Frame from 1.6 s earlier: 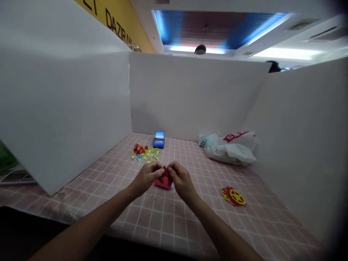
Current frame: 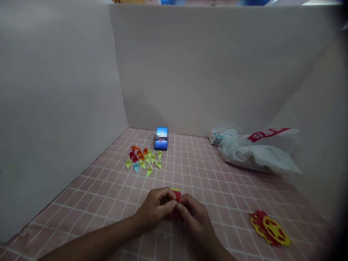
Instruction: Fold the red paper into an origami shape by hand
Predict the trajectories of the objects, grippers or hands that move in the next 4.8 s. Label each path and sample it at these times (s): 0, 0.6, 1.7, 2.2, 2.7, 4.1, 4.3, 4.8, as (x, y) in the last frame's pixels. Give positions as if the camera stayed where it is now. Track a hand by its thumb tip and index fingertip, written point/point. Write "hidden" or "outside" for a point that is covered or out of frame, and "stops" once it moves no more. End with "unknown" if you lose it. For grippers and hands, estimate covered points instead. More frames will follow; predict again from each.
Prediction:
left hand: (179, 203)/(173, 206) (149, 149)/(158, 148) (156, 135)/(154, 133) (160, 134)/(158, 134) unknown
right hand: (176, 203)/(177, 213) (180, 197)/(182, 208) (178, 199)/(180, 210) (179, 197)/(181, 209) (179, 197)/(181, 209) (178, 197)/(180, 209) (178, 198)/(180, 209) (180, 194)/(181, 206)

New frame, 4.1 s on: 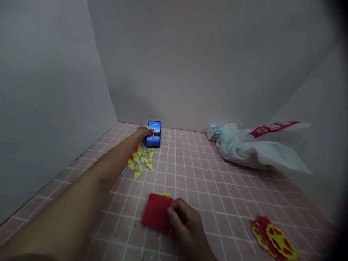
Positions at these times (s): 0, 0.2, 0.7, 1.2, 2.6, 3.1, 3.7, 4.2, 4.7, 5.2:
small folded red paper: (170, 206) (170, 206) (171, 203) (172, 201) stops
left hand: (156, 128)/(154, 130) (156, 130)/(153, 132) (146, 125)/(144, 124) (142, 137)/(145, 135) unknown
right hand: (168, 207)/(170, 220) (168, 207)/(170, 220) (170, 203)/(171, 216) (171, 200)/(172, 211) stops

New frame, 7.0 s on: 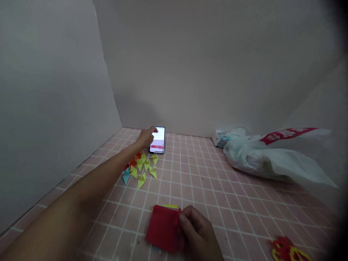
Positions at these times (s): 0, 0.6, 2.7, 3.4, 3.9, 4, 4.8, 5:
small folded red paper: (179, 213) (179, 213) (180, 213) (179, 219) (175, 220) (175, 220) (173, 220) (172, 221)
right hand: (179, 211)/(180, 227) (179, 211)/(180, 226) (178, 210)/(180, 224) (177, 220)/(179, 229) (175, 220)/(176, 230) (176, 219)/(177, 230) (172, 225)/(173, 232) (172, 228)/(172, 235)

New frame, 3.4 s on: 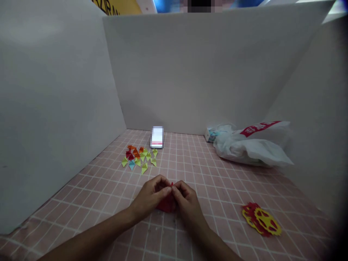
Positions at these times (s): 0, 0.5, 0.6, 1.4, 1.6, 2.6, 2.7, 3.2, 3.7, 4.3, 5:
left hand: (172, 189)/(170, 188) (171, 192)/(170, 191) (172, 193)/(170, 193) (168, 188)/(165, 191) (168, 189)/(166, 192) (170, 189)/(164, 193) (170, 189)/(164, 193) (170, 192)/(165, 194) (171, 192)/(166, 198) (169, 189)/(167, 192) (167, 191)/(165, 187)
right hand: (171, 186)/(173, 194) (169, 187)/(171, 196) (170, 186)/(171, 196) (167, 189)/(168, 196) (166, 190)/(168, 197) (167, 190)/(168, 198) (167, 190)/(168, 198) (168, 190)/(169, 193) (172, 187)/(172, 194) (170, 188)/(170, 191) (170, 193)/(170, 196)

